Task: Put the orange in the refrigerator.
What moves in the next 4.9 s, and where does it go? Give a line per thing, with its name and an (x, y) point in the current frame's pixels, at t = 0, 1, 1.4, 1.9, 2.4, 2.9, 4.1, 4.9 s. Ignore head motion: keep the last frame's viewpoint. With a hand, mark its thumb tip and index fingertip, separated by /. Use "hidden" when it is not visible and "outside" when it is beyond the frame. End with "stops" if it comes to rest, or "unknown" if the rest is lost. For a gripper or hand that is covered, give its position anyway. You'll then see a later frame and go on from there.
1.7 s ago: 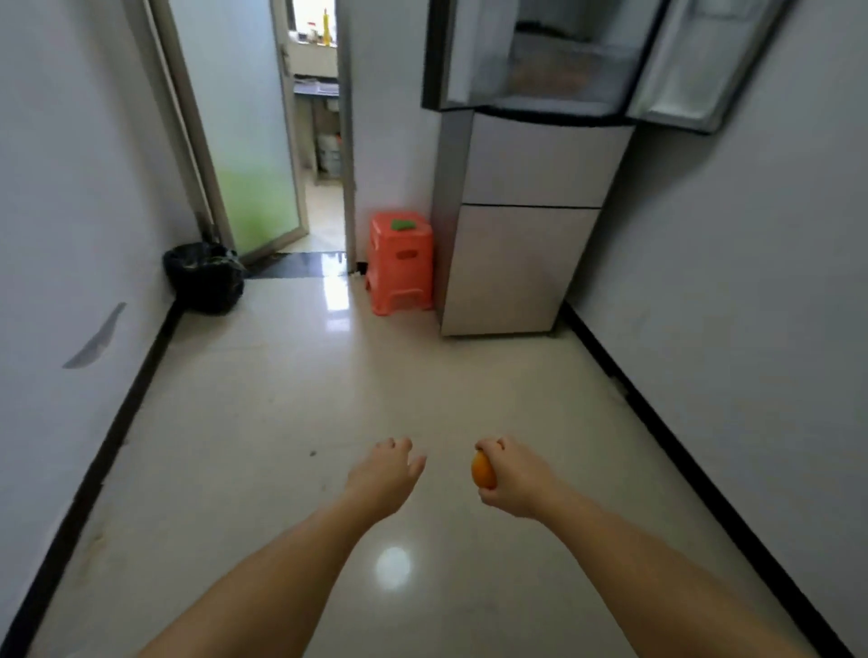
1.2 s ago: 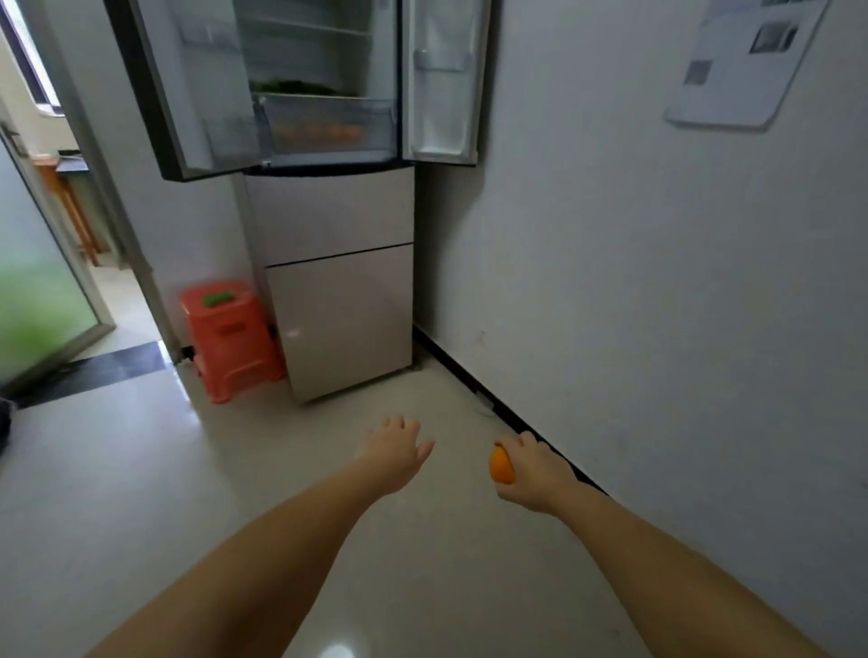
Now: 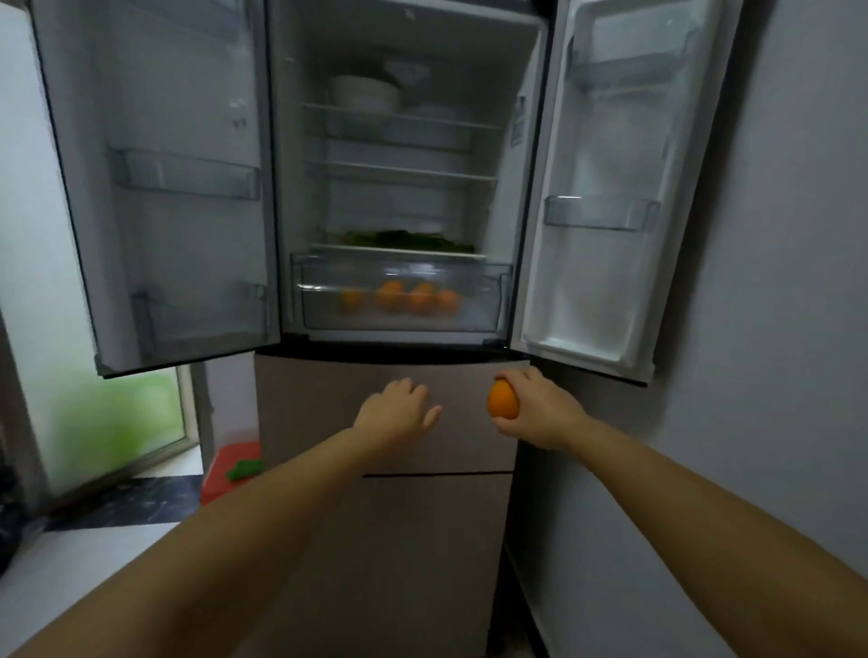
orange: (503, 399) (374, 257) (359, 287) (366, 291) (366, 291) hidden hidden hidden
clear plastic fridge drawer: (400, 296) (400, 296) (400, 296) (400, 296) (404, 292) (406, 286) (401, 273) (427, 280)
left hand: (437, 404)/(421, 397) (366, 244)/(361, 240) (362, 246)/(361, 251) (362, 244)/(360, 249) (399, 236)/(390, 252) (400, 243)/(391, 259) (401, 270)/(396, 255) (369, 367)/(368, 380)
right hand: (490, 419)/(494, 374) (373, 266)/(362, 251) (358, 294)/(349, 283) (364, 277)/(354, 269) (408, 250)/(412, 264) (430, 245)/(431, 256) (420, 280)/(420, 256) (402, 348)/(399, 346)

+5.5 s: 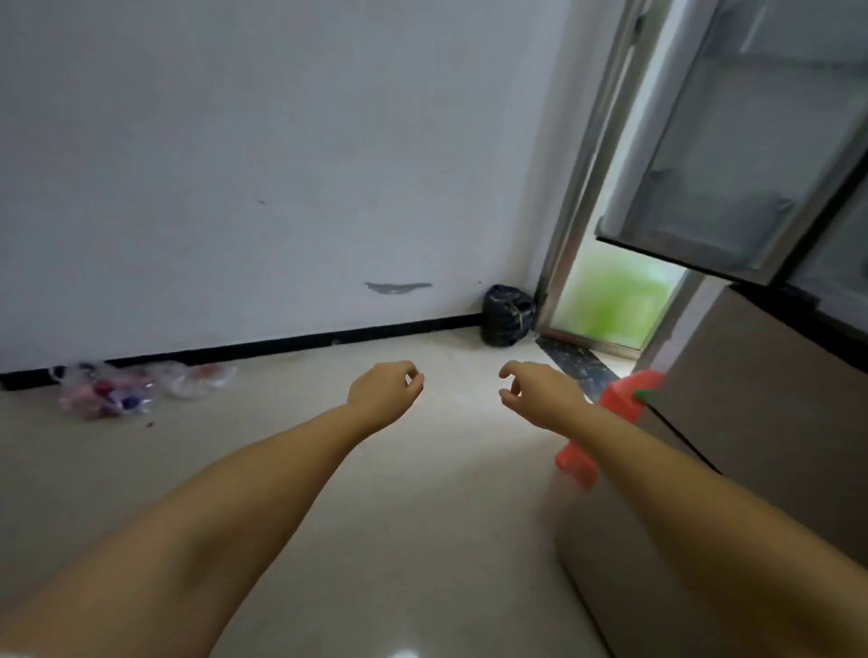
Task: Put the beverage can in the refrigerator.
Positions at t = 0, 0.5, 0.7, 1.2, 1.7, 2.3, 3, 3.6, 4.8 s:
left hand: (417, 373)/(416, 381) outside outside outside outside outside (87, 402)/(97, 398) (74, 411)/(75, 414) (111, 380)/(117, 374)
right hand: (500, 385)/(499, 369) (74, 409)/(89, 393) (62, 395)/(75, 384) (23, 310)/(30, 309) outside (30, 268)/(34, 274) (121, 395)/(119, 389) (118, 400)/(108, 400) (153, 375)/(154, 378)

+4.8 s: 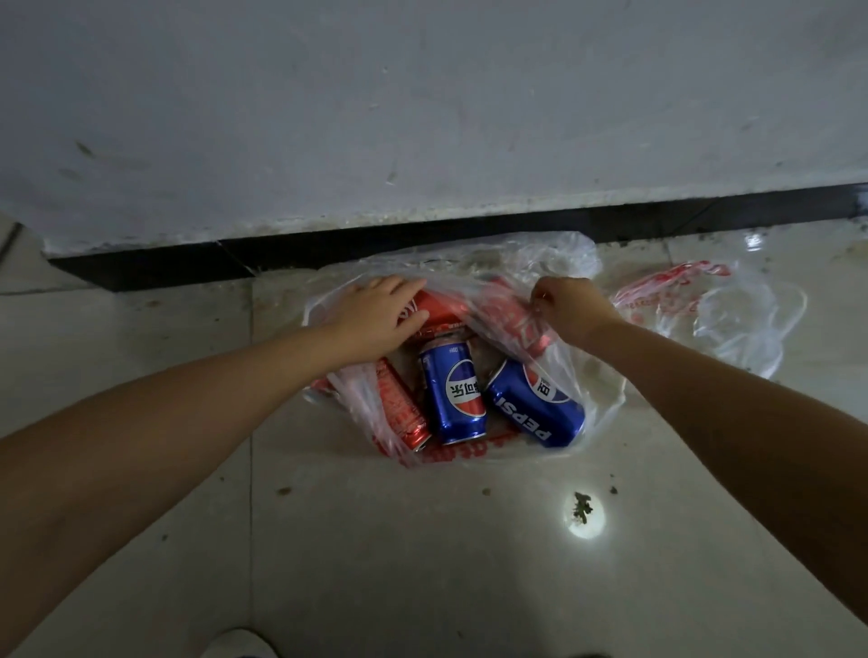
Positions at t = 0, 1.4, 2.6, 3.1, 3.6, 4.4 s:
blue Pepsi can: (453, 391) (443, 334) hidden hidden hidden hidden
blue Pepsi can: (534, 403) (528, 349) hidden hidden hidden hidden
left hand: (427, 314)/(427, 274) (468, 361)/(453, 305) unknown
right hand: (540, 294)/(532, 299) (504, 370)/(535, 317) unknown

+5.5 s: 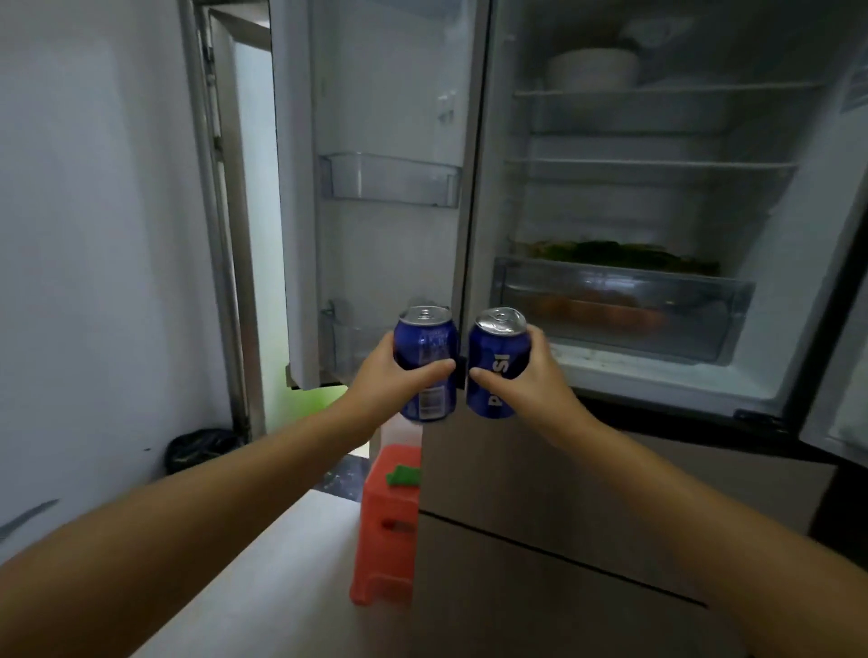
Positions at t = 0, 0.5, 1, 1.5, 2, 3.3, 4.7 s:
blue Pepsi can: (426, 362) (380, 284) (369, 331) (370, 330) (370, 330) hidden hidden
blue Pepsi can: (498, 362) (426, 292) (420, 328) (430, 328) (430, 328) hidden hidden
left hand: (450, 366)/(430, 337) (407, 281)/(372, 256) (399, 315)/(367, 290) (379, 327)/(353, 289) (231, 535)/(199, 506) unknown
right hand: (470, 374)/(502, 325) (411, 288)/(433, 253) (401, 317)/(412, 285) (423, 328)/(413, 314) (300, 497)/(276, 500) unknown

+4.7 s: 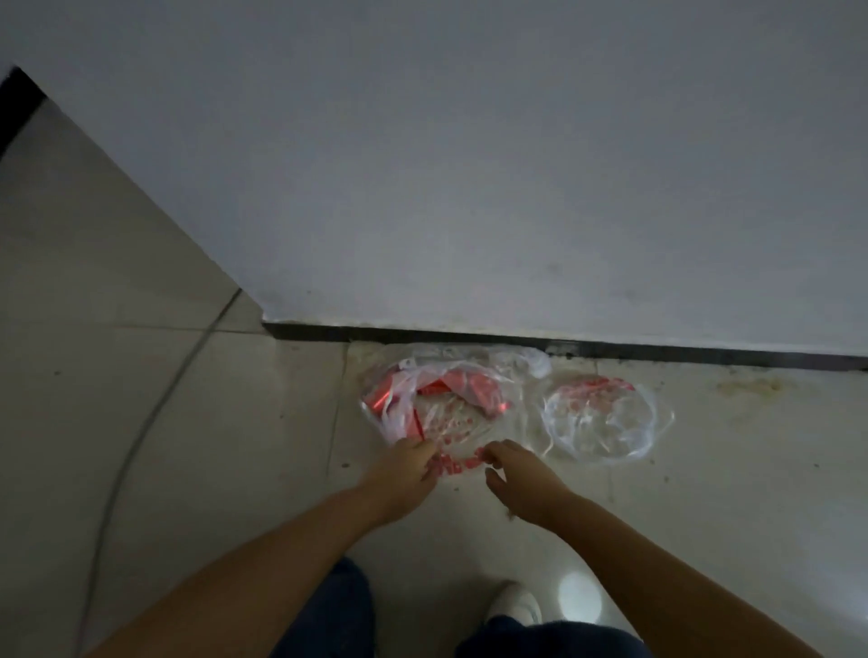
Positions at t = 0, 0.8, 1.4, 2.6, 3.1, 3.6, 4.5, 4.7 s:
red Coca-Cola can: (412, 423) (416, 437) (437, 413) (441, 401) (418, 350) (499, 75) hidden hidden
red Coca-Cola can: (486, 393) (486, 393) (487, 395) (479, 393) (499, 368) outside hidden hidden
left hand: (434, 463)/(431, 458) (409, 443)/(430, 427) (444, 433)/(445, 402) (451, 423)/(450, 389) (450, 380)/(425, 332) (567, 208)/(550, 48) unknown
right hand: (486, 469)/(479, 454) (490, 387)/(488, 383) (479, 413)/(502, 378) (462, 409)/(476, 377) (475, 381)/(504, 349) (795, 311)/outside unknown

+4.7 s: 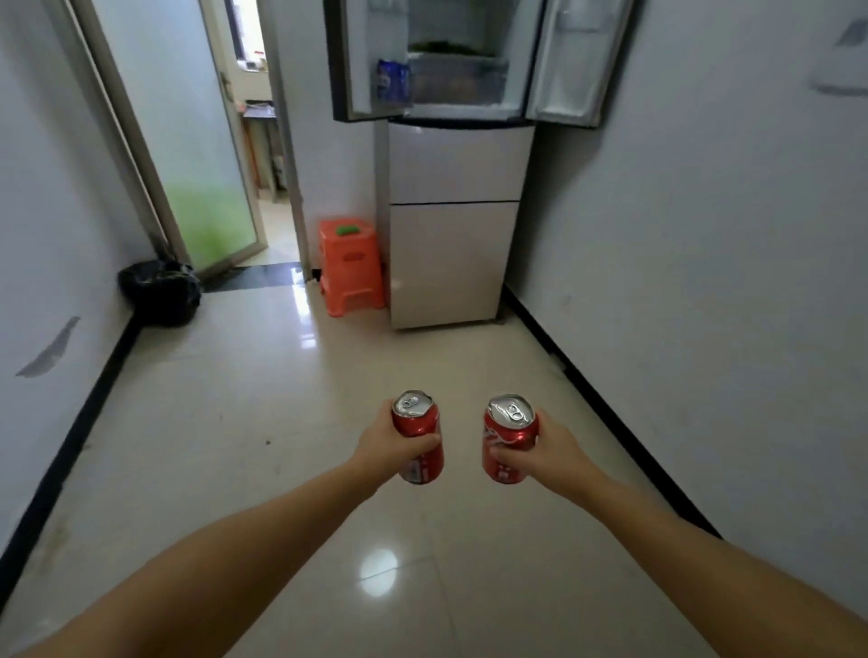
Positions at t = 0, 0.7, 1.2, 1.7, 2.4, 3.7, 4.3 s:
red Coca-Cola can: (416, 437) (537, 268) (533, 201) (492, 144) outside outside outside
red Coca-Cola can: (509, 438) (602, 280) (578, 205) (525, 146) outside outside outside
left hand: (439, 440)/(414, 404) (555, 266)/(535, 247) (548, 196)/(530, 183) (505, 137)/(487, 129) outside (406, 24)/(391, 4) (444, 170)/(433, 170)
right hand: (493, 457)/(505, 420) (591, 279)/(604, 265) (573, 204)/(577, 191) (524, 143)/(523, 134) outside (420, 35)/(415, 18) (444, 157)/(436, 158)

